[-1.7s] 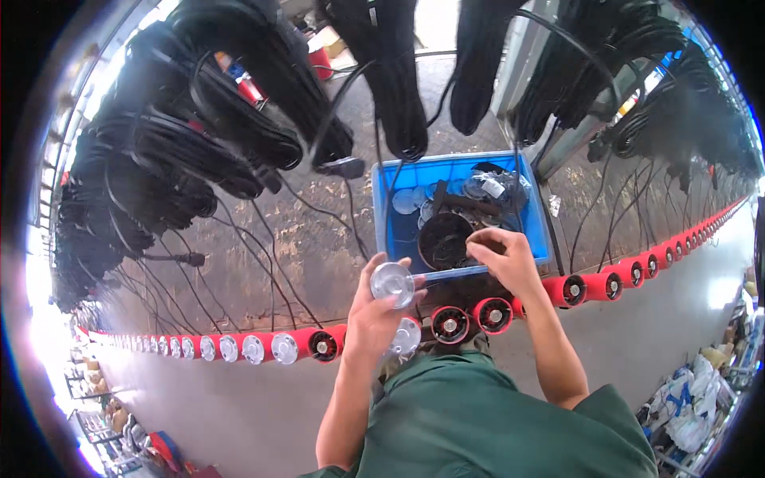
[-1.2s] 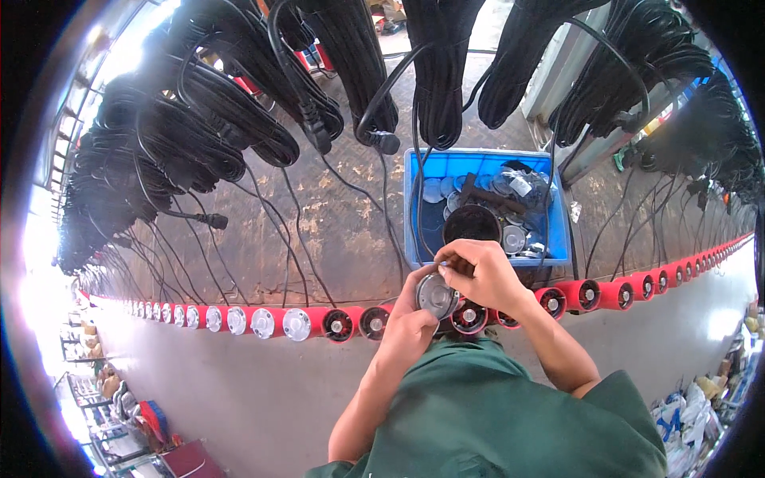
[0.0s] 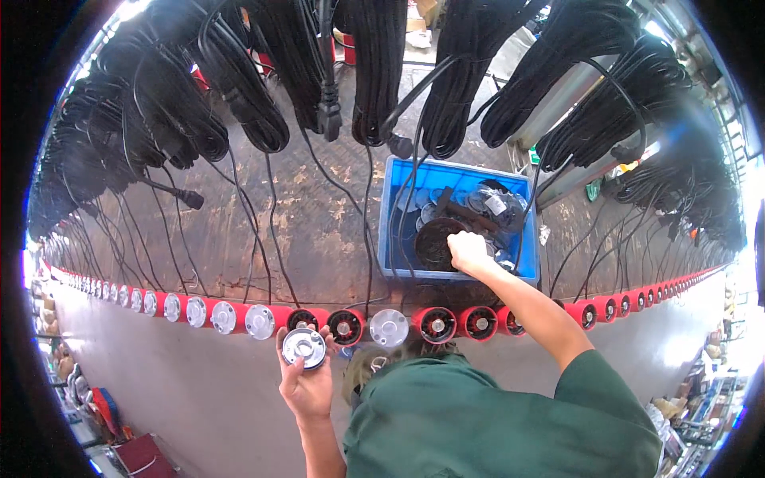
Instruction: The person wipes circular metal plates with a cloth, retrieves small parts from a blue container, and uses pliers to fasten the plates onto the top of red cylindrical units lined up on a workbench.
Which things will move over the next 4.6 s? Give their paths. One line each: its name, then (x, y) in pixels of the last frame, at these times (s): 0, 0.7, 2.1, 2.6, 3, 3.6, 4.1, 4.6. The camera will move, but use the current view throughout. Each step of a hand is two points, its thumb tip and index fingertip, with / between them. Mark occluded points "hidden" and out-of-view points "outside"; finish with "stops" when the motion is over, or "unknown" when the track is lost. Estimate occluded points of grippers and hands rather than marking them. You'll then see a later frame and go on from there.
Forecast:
round silver metal plate: (304, 348) (312, 338) (290, 374) (288, 380) (289, 373) (302, 371) stops
thin black rubber ring: (304, 350) (312, 340) (291, 375) (289, 381) (290, 374) (303, 373) stops
left hand: (298, 360)/(283, 325) (301, 343)/(294, 312) (283, 377)/(275, 355) (281, 383)/(273, 363) (277, 376)/(274, 355) (283, 371)/(289, 352) stops
right hand: (458, 252)/(457, 249) (463, 255)/(464, 247) (336, 331)/(333, 321) (316, 334)/(306, 320) stops

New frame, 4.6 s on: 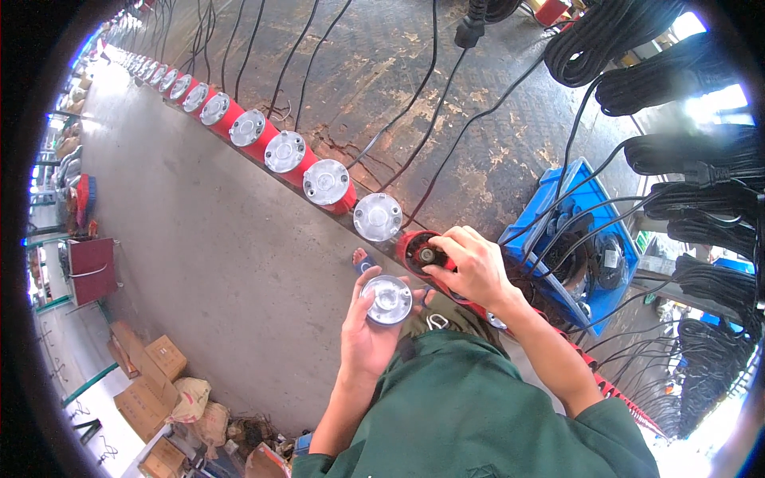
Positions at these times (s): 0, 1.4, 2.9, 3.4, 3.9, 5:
round silver metal plate: (386, 300) (427, 256) (429, 255) (429, 255) (427, 255) (417, 235)
left hand: (366, 290)/(377, 267) (437, 280)/(410, 229) (436, 276)/(414, 240) (433, 276)/(422, 244) (438, 277)/(411, 236) (459, 289)/(428, 237)
right hand: (431, 269)/(434, 245) (461, 246)/(456, 231) (451, 261)/(444, 245) (451, 260)/(444, 245) (452, 243)/(452, 229) (441, 232)/(436, 226)

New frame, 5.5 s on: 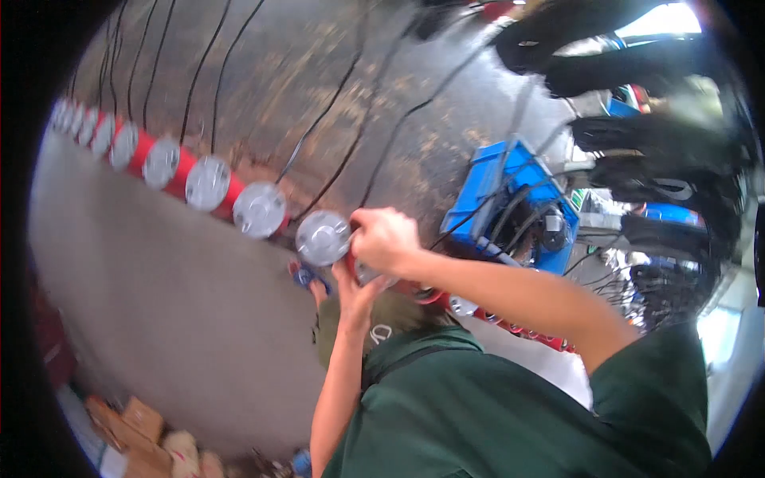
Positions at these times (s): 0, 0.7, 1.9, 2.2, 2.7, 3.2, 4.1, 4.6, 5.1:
hammer: hidden (500, 199) (432, 242) (443, 249) (420, 249) (382, 244) (489, 191) (489, 191) hidden
green-handled pliers: hidden hidden hidden hidden hidden hidden hidden (551, 234) (603, 266)
left hand: (383, 277)/(346, 243) (377, 265)/(330, 243) (408, 258)/(362, 230) (410, 259)/(368, 230) (407, 258)/(364, 230) (389, 261)/(347, 231) (371, 255)/(338, 233) (384, 257)/(341, 234) (387, 253)/(341, 240)
right hand: (357, 230)/(355, 227) (514, 214)/(521, 206) (430, 280)/(436, 274) (425, 284)/(433, 273) (422, 283)/(430, 272) (404, 289)/(415, 272) (522, 234)/(523, 235) (546, 241)/(545, 240) (617, 253)/(606, 238)

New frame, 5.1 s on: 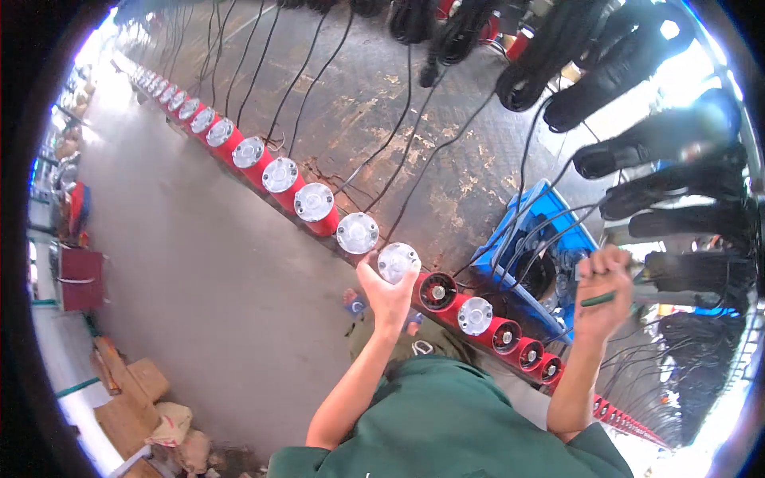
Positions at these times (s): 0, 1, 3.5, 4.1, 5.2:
green-handled pliers: (607, 290) (453, 281) (459, 278) (432, 254) (404, 279)
left hand: (413, 267)/(377, 250) (430, 277)/(392, 255) (431, 273)/(391, 254) (433, 277)/(396, 254) (436, 272)/(398, 250)
right hand: (620, 274)/(611, 262) (476, 311)/(479, 300) (490, 286)/(481, 271) (476, 248)/(438, 233) (420, 314)/(423, 304)

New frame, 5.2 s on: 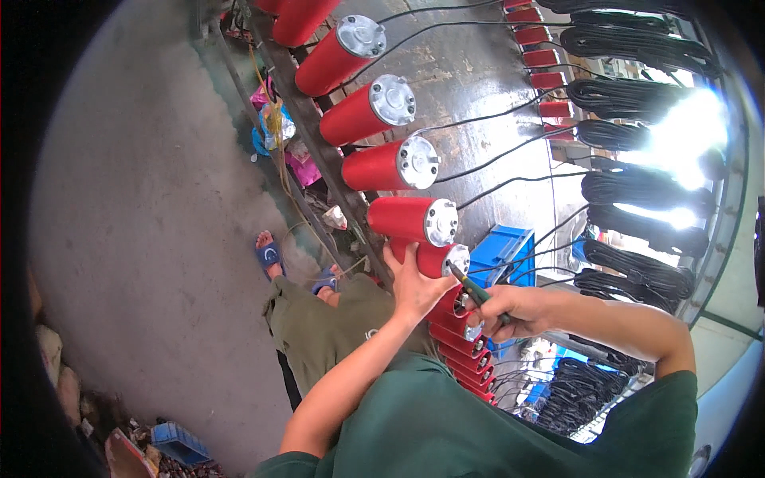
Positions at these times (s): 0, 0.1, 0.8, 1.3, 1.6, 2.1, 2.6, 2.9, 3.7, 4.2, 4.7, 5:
round silver metal plate: hidden hidden hidden hidden hidden hidden hidden hidden (546, 288) (524, 302) (527, 315) (534, 330)
green-handled pliers: (473, 289) (477, 267) (475, 290) (533, 307) (519, 319) (491, 313) hidden hidden hidden hidden hidden hidden
left hand: (454, 276)/(416, 237) (454, 277)/(416, 237) (450, 277)/(413, 237) (421, 251)/(412, 240) (494, 291)/(497, 286) (480, 283)/(480, 270) (478, 271)/(473, 262) (482, 278)/(477, 267) (559, 276)/(549, 279) (511, 311)/(535, 298) (537, 308)/(535, 292) (539, 337)/(536, 310)
right hand: (484, 326)/(473, 313) (495, 314)/(486, 295) (487, 315)/(486, 306) (531, 320)/(517, 315) (510, 317)/(507, 312) (486, 312)/(498, 320) (487, 308)/(493, 306) (473, 295)/(470, 294) (462, 292)/(465, 287) (472, 293)/(476, 291) (536, 327)/(534, 322) (544, 326)/(546, 321)

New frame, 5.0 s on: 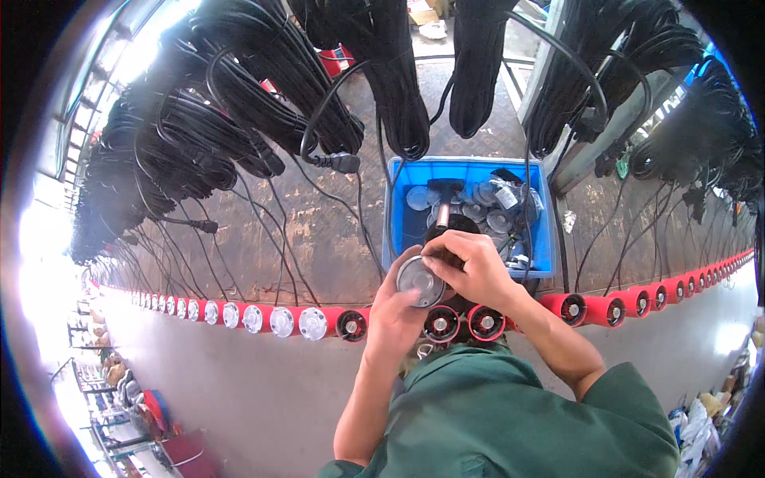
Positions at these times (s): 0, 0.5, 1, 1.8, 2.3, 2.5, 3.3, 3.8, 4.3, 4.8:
round silver metal plate: (420, 282) (399, 288) (373, 302) (326, 360) (324, 369) (327, 371) (336, 376) (343, 369) (348, 359) (367, 320)
thin black rubber ring: (422, 283) (400, 291) (373, 305) (326, 362) (324, 371) (328, 373) (337, 378) (344, 371) (349, 361) hidden
left hand: (417, 291)/(420, 249) (397, 311)/(378, 256) (363, 315)/(348, 277) (316, 368)/(307, 342) (315, 374)/(308, 354) (320, 375)/(313, 357) (328, 380)/(320, 363) (333, 373)/(326, 356) (335, 366)/(334, 348) (373, 353)/(342, 341)
right hand: (427, 262)/(427, 251) (422, 281)/(432, 272) (469, 236)/(470, 232) (479, 241)/(479, 234) (442, 256)/(443, 259) (384, 310)/(384, 308) (368, 329)/(355, 319) (368, 331)/(352, 317) (375, 362)/(352, 351) (371, 317)/(373, 305)

